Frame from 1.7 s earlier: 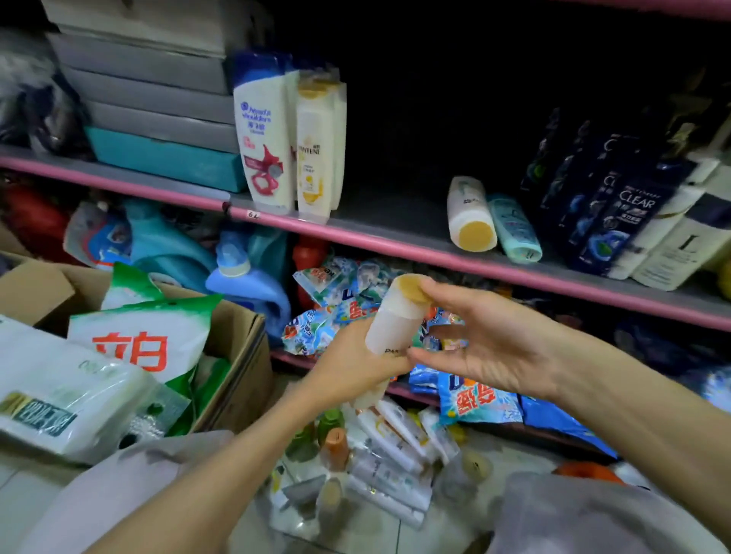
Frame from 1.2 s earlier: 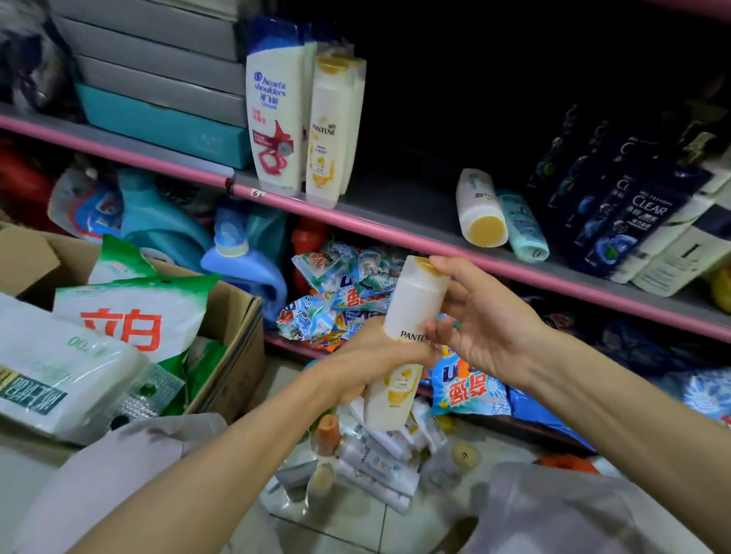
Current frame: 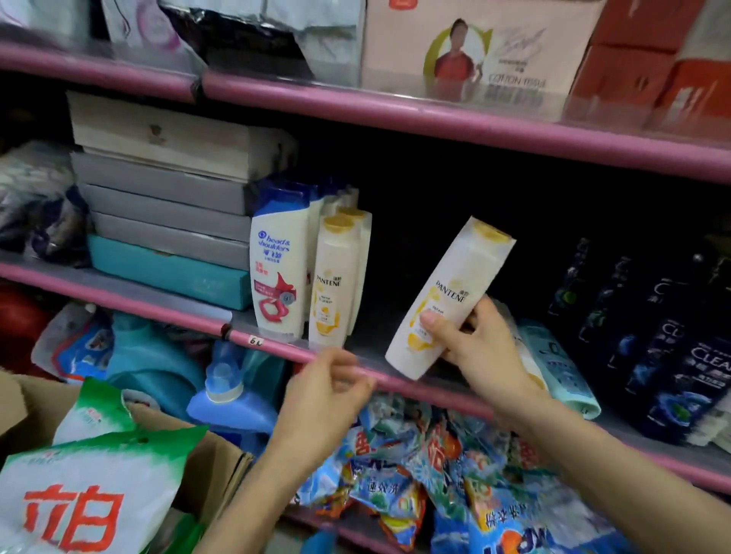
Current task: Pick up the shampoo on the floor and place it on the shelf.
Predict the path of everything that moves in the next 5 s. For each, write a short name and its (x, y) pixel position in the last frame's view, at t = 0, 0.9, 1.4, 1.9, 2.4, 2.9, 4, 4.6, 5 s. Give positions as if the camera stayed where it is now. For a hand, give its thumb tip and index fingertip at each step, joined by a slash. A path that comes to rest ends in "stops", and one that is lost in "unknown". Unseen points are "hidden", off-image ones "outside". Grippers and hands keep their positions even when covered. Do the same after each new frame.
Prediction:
small Pantene bottle with yellow label: (450, 299) (382, 259) (379, 255) (378, 252) (365, 261) stops
large Pantene bottle with gold cap: (520, 348) (520, 348) (520, 348) (520, 348) (495, 320) (528, 331) (468, 284) (445, 282) (412, 257)
left hand: (372, 376)/(360, 358) (353, 336)/(311, 311) (349, 332)/(309, 314) (349, 332)/(308, 315) (409, 358)/(400, 333) (511, 421)/(488, 347) (486, 333)/(445, 307) (374, 325)/(367, 299) (349, 326)/(304, 288)
right hand: (423, 313)/(435, 294) (355, 305)/(359, 295) (357, 304)/(356, 293) (354, 306)/(355, 293) (432, 355)/(441, 313) (531, 306)/(512, 298) (480, 212)/(470, 236) (416, 324)/(437, 300) (389, 307)/(409, 288)

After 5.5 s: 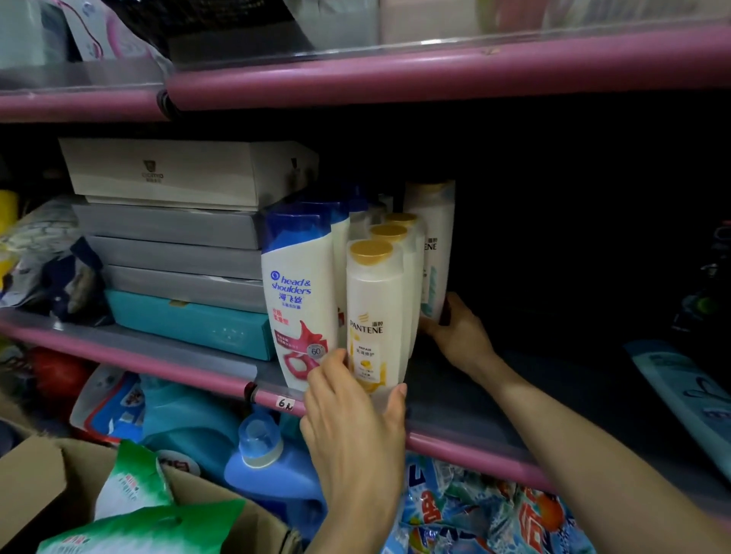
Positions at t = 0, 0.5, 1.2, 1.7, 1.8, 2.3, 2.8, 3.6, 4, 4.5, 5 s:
large Pantene bottle with gold cap: (431, 249) (427, 248) (427, 251) (439, 271) stops
large Pantene bottle with marked gold cap: hidden hidden hidden outside outside outside outside outside (676, 412) (666, 397) (666, 397)
left hand: (403, 378)/(345, 344) (403, 386)/(355, 360) (394, 393)/(355, 363) outside outside outside outside outside outside outside outside
right hand: (411, 318)/(429, 299) (412, 318)/(425, 297) (417, 327)/(434, 302) outside outside outside outside outside outside outside outside

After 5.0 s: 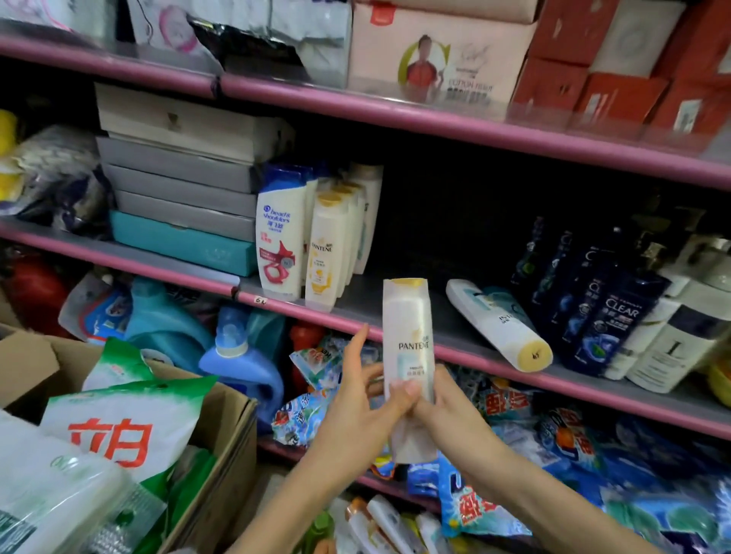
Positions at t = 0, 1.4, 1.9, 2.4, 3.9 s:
large Pantene bottle with gold cap: (368, 215) hidden hidden (383, 214) (383, 214)
small Pantene bottle with blue label: (409, 366) hidden hidden hidden (368, 217)

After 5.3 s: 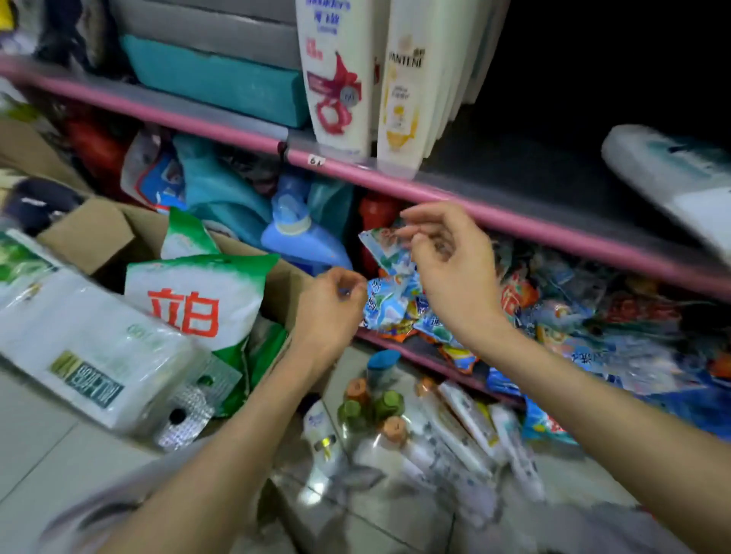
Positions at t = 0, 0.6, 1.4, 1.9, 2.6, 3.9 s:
small Pantene bottle with marked gold cap: (455, 434) (455, 434) (421, 447) (416, 474) (431, 372) (589, 100)
white Pantene conditioner bottle with blue label: (451, 477) (451, 477) (472, 481) (452, 488) (607, 363) (730, 215)
left hand: (359, 287)/(363, 284) (370, 446)/(373, 436) (452, 463)/(440, 473) (437, 495)/(438, 495) (470, 465)/(461, 433) (641, 64)/outside
right hand: (421, 240)/(404, 217) (454, 456)/(473, 439) (469, 466)/(469, 473) (441, 503)/(449, 487) (579, 474)/(580, 419) (532, 150)/(572, 96)

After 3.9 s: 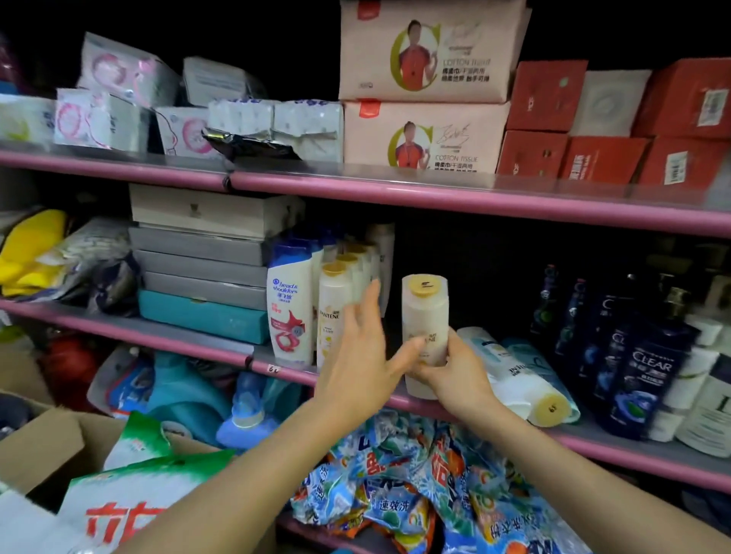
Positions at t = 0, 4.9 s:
small Pantene bottle with marked gold cap: (425, 335) (381, 329)
left hand: (421, 336)/(378, 274) (351, 347)/(321, 338)
right hand: (400, 363)/(415, 334) (379, 324)/(378, 314)

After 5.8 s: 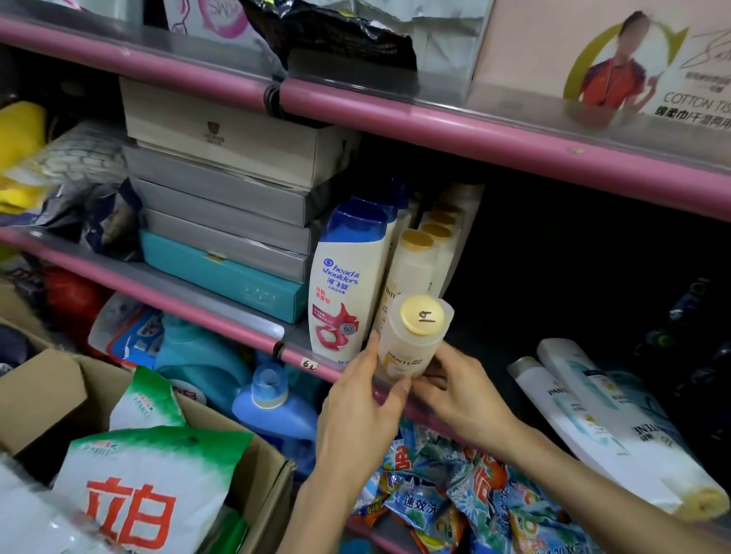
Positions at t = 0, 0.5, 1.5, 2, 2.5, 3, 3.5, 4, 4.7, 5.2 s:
small Pantene bottle with marked gold cap: (409, 340) (403, 327) (407, 311) (404, 315) (402, 314) (402, 315) (403, 314) (400, 320) stops
left hand: (410, 379)/(382, 326) (426, 360)/(377, 324) (418, 363)/(378, 340) (421, 374)/(379, 344) (422, 378)/(382, 344) (423, 374)/(381, 342) (422, 373)/(381, 342) (420, 387)/(381, 352) stops
right hand: (404, 379)/(396, 344) (428, 358)/(414, 355) (410, 246)/(402, 228) (483, 275)/(464, 254) (430, 285)/(443, 263) (420, 307)/(427, 281) (421, 336)/(420, 314) (436, 273)/(446, 262) (433, 277)/(460, 257) (414, 294)/(424, 263)

